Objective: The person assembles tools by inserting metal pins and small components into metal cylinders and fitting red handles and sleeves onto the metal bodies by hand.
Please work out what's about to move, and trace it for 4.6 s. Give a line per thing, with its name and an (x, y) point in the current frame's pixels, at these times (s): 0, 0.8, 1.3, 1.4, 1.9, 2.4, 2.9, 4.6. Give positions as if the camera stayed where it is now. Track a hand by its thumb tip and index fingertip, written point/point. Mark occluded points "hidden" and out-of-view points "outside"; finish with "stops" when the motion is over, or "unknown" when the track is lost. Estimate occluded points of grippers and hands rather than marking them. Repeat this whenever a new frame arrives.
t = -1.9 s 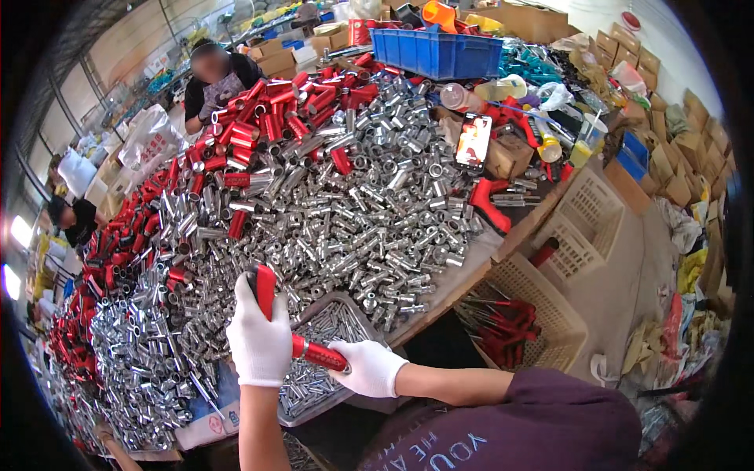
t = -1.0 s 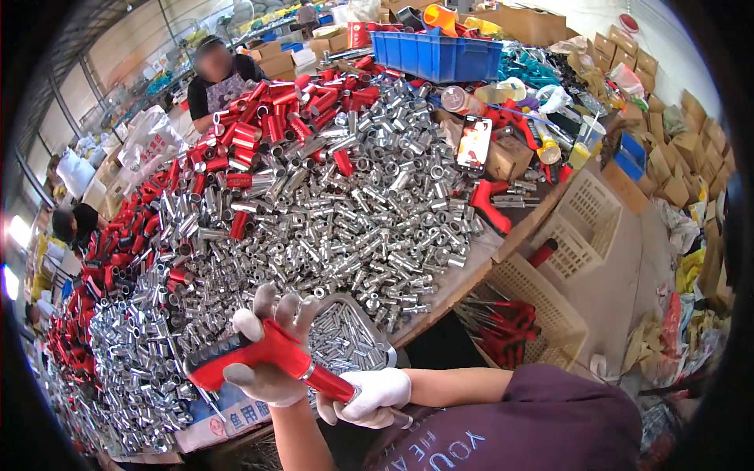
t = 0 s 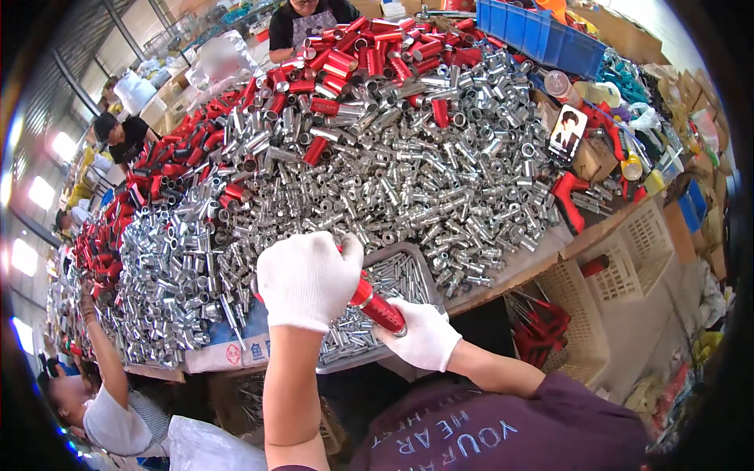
red-handled metal tool: (359, 294) (364, 318) (364, 324) (348, 312) (336, 310) (344, 326) (366, 301) (433, 293)
left hand: (346, 237)/(326, 260) (349, 291)/(325, 274) (290, 287)/(362, 210) (331, 273)/(320, 211) (316, 255)/(307, 207) (308, 252)/(326, 214) (343, 236)/(340, 221) (354, 319)/(354, 298)
right hand: (376, 333)/(382, 319) (390, 380)/(374, 379) (376, 396)/(387, 402) (361, 355)/(371, 354) (351, 344)/(356, 339) (350, 383)/(367, 384) (367, 342)/(377, 339) (417, 289)/(393, 285)

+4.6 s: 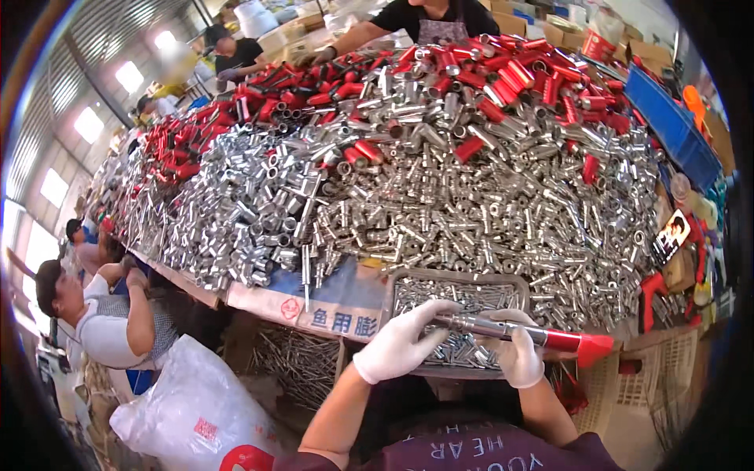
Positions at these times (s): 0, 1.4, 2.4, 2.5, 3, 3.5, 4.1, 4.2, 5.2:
red-handled metal tool: (530, 336) (535, 333) (539, 330) (543, 329) (570, 318) (576, 375) (587, 380) (560, 398) hidden
left hand: (449, 331)/(456, 310) (437, 331)/(446, 317) (450, 317)/(460, 298) (459, 334)/(464, 292) (477, 356)/(475, 345) (502, 399)/(497, 390) (519, 388)/(522, 371) (497, 398)/(508, 390) (431, 348)/(425, 333)
right hand: (518, 326)/(494, 313) (479, 336)/(478, 317) (481, 332)/(479, 319) (489, 329)/(488, 316) (504, 334)/(510, 329) (505, 387)/(511, 390) (526, 382)/(533, 380) (511, 408)/(518, 380) (467, 385)/(472, 368)

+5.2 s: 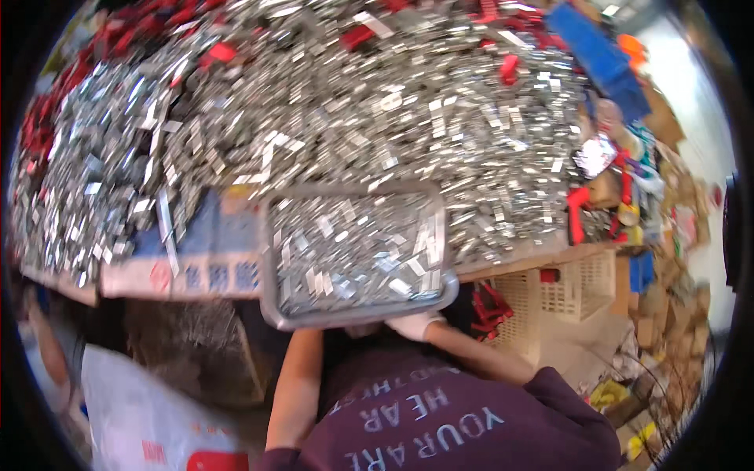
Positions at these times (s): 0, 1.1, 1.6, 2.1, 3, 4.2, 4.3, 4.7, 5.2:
metal rod with cylinder end: (166, 230) (166, 230) (166, 230) (166, 230) (166, 230) (339, 247) (366, 253) (335, 215) (323, 223)
left hand: (332, 278)/(323, 262) (393, 334)/(388, 312) (394, 335)/(387, 317) (399, 348)/(391, 330) (430, 362)/(447, 328) (302, 275)/(307, 241) (324, 255)/(327, 221) (158, 134)/(145, 132) (195, 70)/(191, 59)
right hand: (385, 315)/(384, 294) (346, 306)/(346, 307) (347, 314)/(345, 312) (362, 291)/(354, 298) (488, 310)/(488, 294) (383, 274)/(378, 240) (386, 259)/(391, 235) (358, 241)/(361, 241) (355, 253)/(360, 247)

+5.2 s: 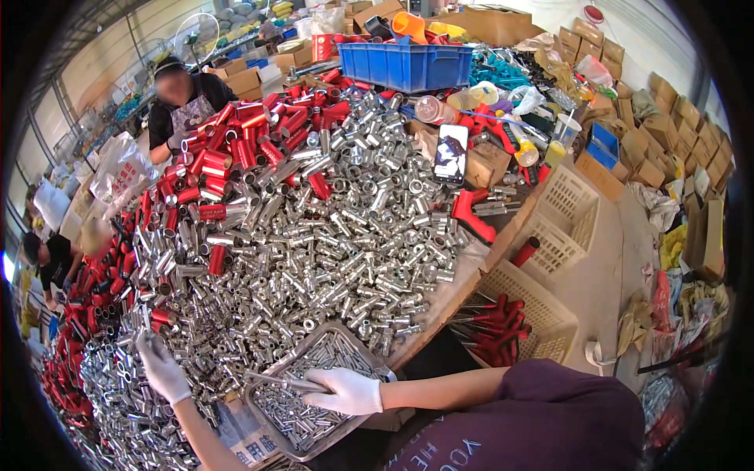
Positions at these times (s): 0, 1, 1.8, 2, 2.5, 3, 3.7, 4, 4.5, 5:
metal rod with cylinder end: (295, 384) (308, 395) (312, 396) (312, 397) (313, 395) (314, 396) (331, 390) (331, 391) (313, 390) (339, 352)
silver metal tube: hidden (178, 294) (179, 295) (179, 296) (180, 294) (179, 296) (182, 291) (204, 305) (176, 282) (335, 420)
left hand: (152, 341)/(145, 335) (184, 301)/(191, 317) (186, 300)/(192, 315) (185, 300)/(192, 315) (185, 300)/(192, 316) (185, 300)/(193, 317) (181, 300)/(192, 314) (200, 305)/(197, 314) (184, 276)/(179, 277) (345, 424)/(328, 405)
right hand: (307, 401)/(314, 392) (309, 409)/(335, 413) (312, 412)/(335, 411) (312, 412)/(334, 410) (312, 412)/(334, 411) (312, 413)/(335, 411) (317, 415)/(341, 413) (317, 411)/(343, 412) (306, 408)/(335, 415) (327, 378)/(329, 398)

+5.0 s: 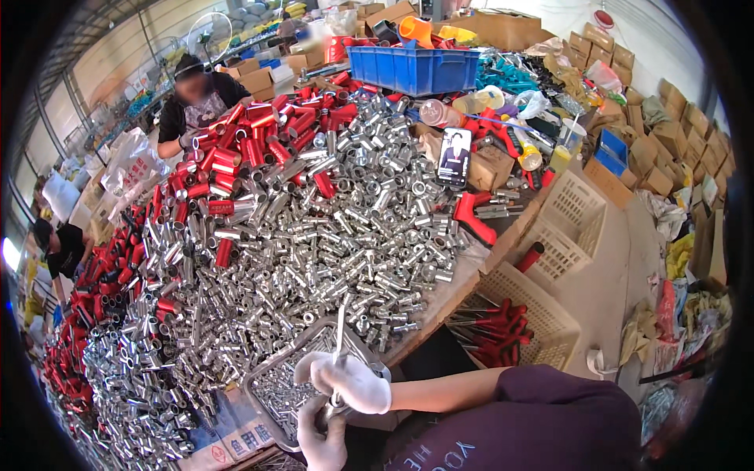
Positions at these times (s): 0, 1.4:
metal rod with cylinder end: (339, 347) (310, 421)
silver metal tube: (329, 411) (263, 418)
left hand: (338, 416)/(324, 396) (243, 398)/(257, 390)
right hand: (322, 367)/(324, 389) (320, 427)/(322, 432)

